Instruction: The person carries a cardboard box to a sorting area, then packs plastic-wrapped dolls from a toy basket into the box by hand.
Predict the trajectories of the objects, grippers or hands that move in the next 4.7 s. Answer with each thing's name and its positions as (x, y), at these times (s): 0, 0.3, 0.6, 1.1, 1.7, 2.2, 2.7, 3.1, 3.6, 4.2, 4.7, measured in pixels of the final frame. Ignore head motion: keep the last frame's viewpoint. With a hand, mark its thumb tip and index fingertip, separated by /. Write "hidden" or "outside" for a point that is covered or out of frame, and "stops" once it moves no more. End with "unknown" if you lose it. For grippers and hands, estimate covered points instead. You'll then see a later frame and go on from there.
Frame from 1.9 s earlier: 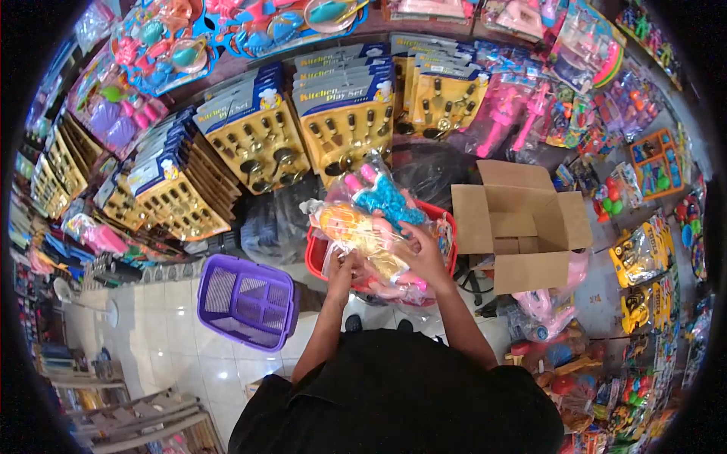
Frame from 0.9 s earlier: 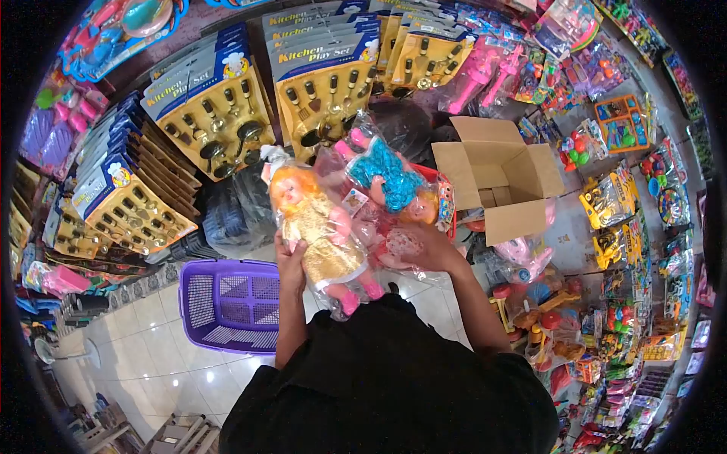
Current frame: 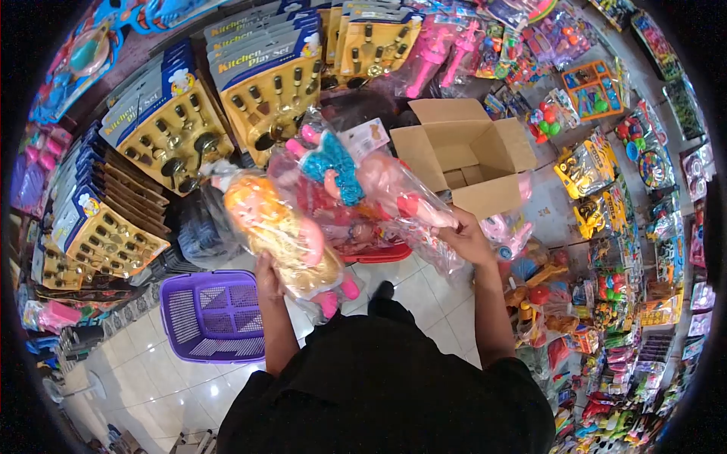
bagged orange-haired doll in gold dress: (284, 238) (379, 214) (472, 231) (516, 212) (509, 153) (490, 123) (481, 144) (462, 182) (468, 182) stops
bagged pink baby doll with red collar: (407, 202) (441, 195) (512, 227) (539, 215) (530, 160) (500, 125) (516, 118) (513, 123) (463, 141) (452, 151) (452, 155)
left hand: (264, 252)/(274, 236) (369, 228)/(360, 209) (463, 236)/(451, 214) (514, 223)/(501, 202) (506, 160)/(499, 151) (488, 126)/(481, 122) (477, 145)/(473, 142) (458, 178)/(452, 171) (459, 189)/(447, 180) (459, 190)/(450, 181) (468, 166)/(463, 165)
right hand: (434, 232)/(431, 215) (455, 249)/(461, 223) (518, 267)/(522, 252) (537, 250)/(545, 226) (530, 189)/(536, 165) (510, 151)/(507, 125) (524, 144)/(521, 130) (529, 142)/(521, 123) (491, 148)/(473, 132) (462, 162)/(453, 144) (469, 155)/(463, 149)

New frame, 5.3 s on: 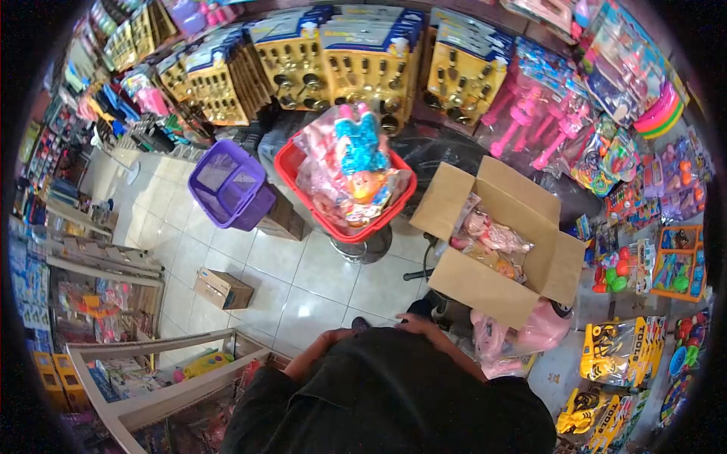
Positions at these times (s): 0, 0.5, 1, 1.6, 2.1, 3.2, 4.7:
bagged orange-haired doll in turquoise dress: (360, 153) (360, 153) (360, 153) (361, 146) (327, 132) (275, 146) (292, 140)
bagged blonde doll in red outfit: hidden hidden hidden (296, 118) (296, 118) (331, 143) (361, 137)
left hand: (358, 341)/(362, 340) (324, 338)/(332, 338) (296, 212)/(302, 213) (326, 189)/(328, 186) (286, 114)/(292, 100) (252, 132)/(269, 126) (271, 119)/(280, 119)
right hand: (395, 325)/(397, 316) (362, 307)/(366, 302) (342, 192)/(346, 174) (354, 179)/(365, 160) (334, 168)/(332, 152) (333, 142)/(352, 126) (342, 152)/(356, 143)

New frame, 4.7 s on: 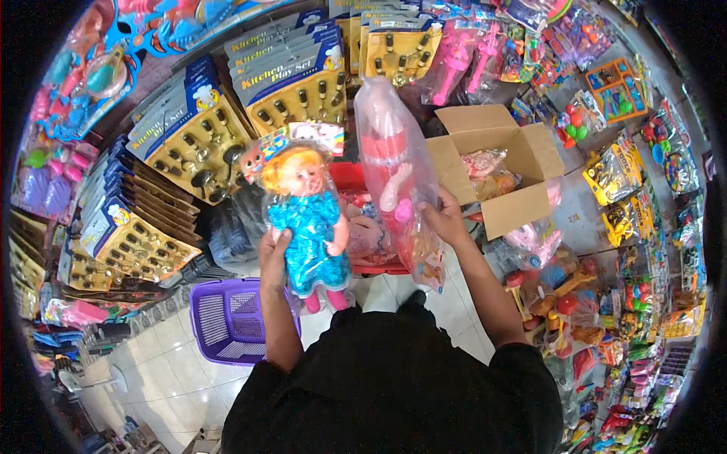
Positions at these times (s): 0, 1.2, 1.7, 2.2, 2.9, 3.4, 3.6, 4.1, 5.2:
bagged orange-haired doll in turquoise dress: (307, 230) (483, 178) (466, 158) (474, 181) (497, 179) (491, 174) (490, 179) (505, 170) (501, 181)
bagged blonde doll in red outfit: (395, 176) (561, 186) (522, 141) (490, 151) (481, 155) (487, 154) (482, 156) (490, 150) (483, 155)
left hand: (288, 230)/(291, 222) (483, 168)/(486, 169) (460, 145)/(462, 145) (476, 170)/(468, 169) (508, 164)/(490, 161) (507, 157)/(490, 155) (507, 162)/(489, 160) (518, 159)/(508, 153) (507, 179)/(498, 163)
right hand: (418, 205)/(417, 187) (580, 212)/(578, 206) (555, 158)/(552, 153) (516, 149)/(510, 147) (505, 156)/(496, 150) (511, 156)/(502, 150) (503, 155)/(496, 153) (497, 150)/(491, 140) (529, 190)/(526, 185)

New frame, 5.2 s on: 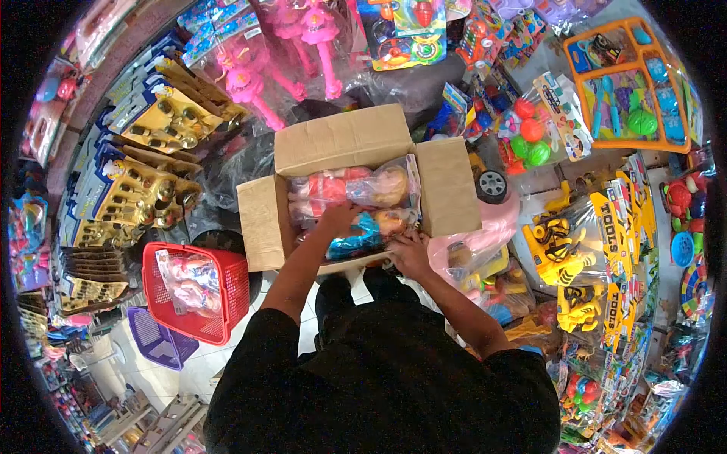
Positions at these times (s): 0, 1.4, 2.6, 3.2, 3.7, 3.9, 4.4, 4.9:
bagged baby doll in blue floral outfit: (191, 272) (191, 272) (191, 272) (183, 274) (172, 274) (159, 272) (196, 334) (243, 359)
bagged baby doll in pale pink outfit: (191, 296) (191, 296) (191, 296) (201, 300) (200, 298) (196, 298) (198, 291) (171, 297)
left hand: (362, 235)/(360, 207) (306, 347)/(309, 346) (170, 346)/(170, 341) (196, 315)/(186, 292) (188, 305)/(187, 291) (187, 310)/(185, 293) (195, 307)/(196, 282) (164, 323)/(160, 304)
right hand: (389, 258)/(388, 249) (343, 322)/(349, 317) (181, 323)/(180, 318) (189, 286)/(180, 266) (174, 285)/(173, 271) (162, 288)/(163, 274) (198, 363)/(200, 345) (244, 386)/(246, 370)

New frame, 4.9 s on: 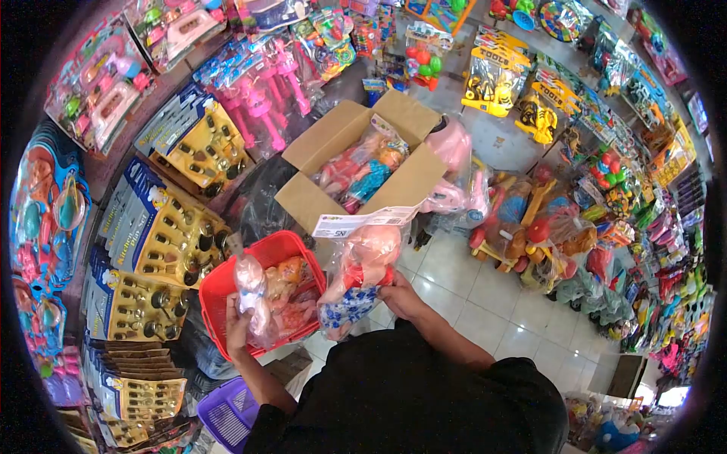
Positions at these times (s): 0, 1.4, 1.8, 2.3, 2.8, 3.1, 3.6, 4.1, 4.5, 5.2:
bagged baby doll in blue floral outfit: (360, 276) (387, 164) (377, 167) (374, 164) (376, 171) (374, 171) (374, 174) stops
bagged baby doll in pale pink outfit: (252, 293) (351, 140) (357, 148) (358, 151) (359, 153) (357, 156) (356, 155) (348, 161) stops
left hand: (255, 314)/(244, 293) (350, 139)/(340, 136) (358, 147)/(351, 135) (365, 159)/(357, 139) (363, 163)/(357, 142) (364, 165)/(355, 146) (365, 164)/(354, 146) (397, 174)/(395, 170) (412, 294)/(407, 290) (372, 346)/(369, 345)
right hand: (378, 294)/(371, 268) (402, 160)/(400, 161) (386, 167)/(385, 168) (381, 161)/(393, 138) (380, 177)/(384, 152) (379, 177)/(384, 154) (378, 178)/(385, 156) (417, 219)/(429, 208) (433, 305)/(426, 299) (407, 332)/(410, 333)

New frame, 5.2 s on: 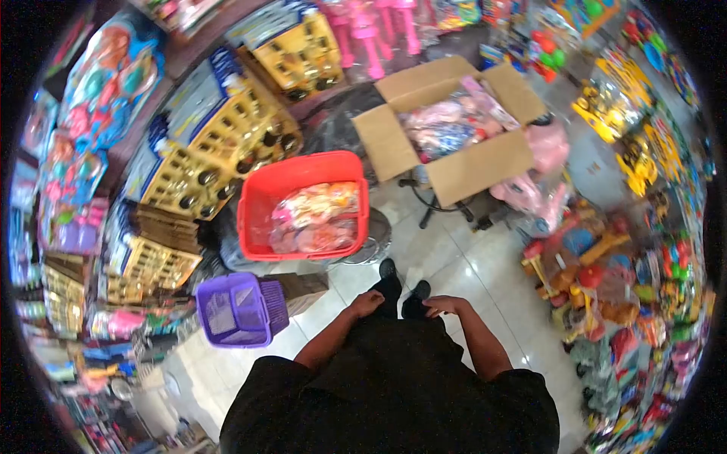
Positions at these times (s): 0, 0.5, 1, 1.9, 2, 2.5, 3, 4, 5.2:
bagged orange-haired doll in pale gold dress: (318, 204) (318, 204) (319, 200) (325, 202) (320, 201) (301, 199) (283, 174) (447, 163) (449, 99)
bagged pink baby doll with blue collar: (315, 237) (315, 237) (306, 237) (324, 242) (324, 240) (314, 235) (353, 227) (481, 251) (468, 160)
left hand: (384, 299)/(382, 298) (311, 270)/(317, 271) (289, 206)/(290, 197) (298, 217)/(298, 194) (295, 216)/(294, 192) (265, 213)/(269, 189) (240, 196)/(246, 164) (416, 194)/(414, 156) (442, 105)/(435, 85)
right hand: (422, 303)/(425, 305) (341, 279)/(334, 287) (291, 223)/(293, 219) (319, 252)/(315, 229) (320, 251)/(317, 229) (293, 223)/(298, 219) (339, 222)/(339, 223) (498, 263)/(495, 255) (509, 150)/(503, 143)

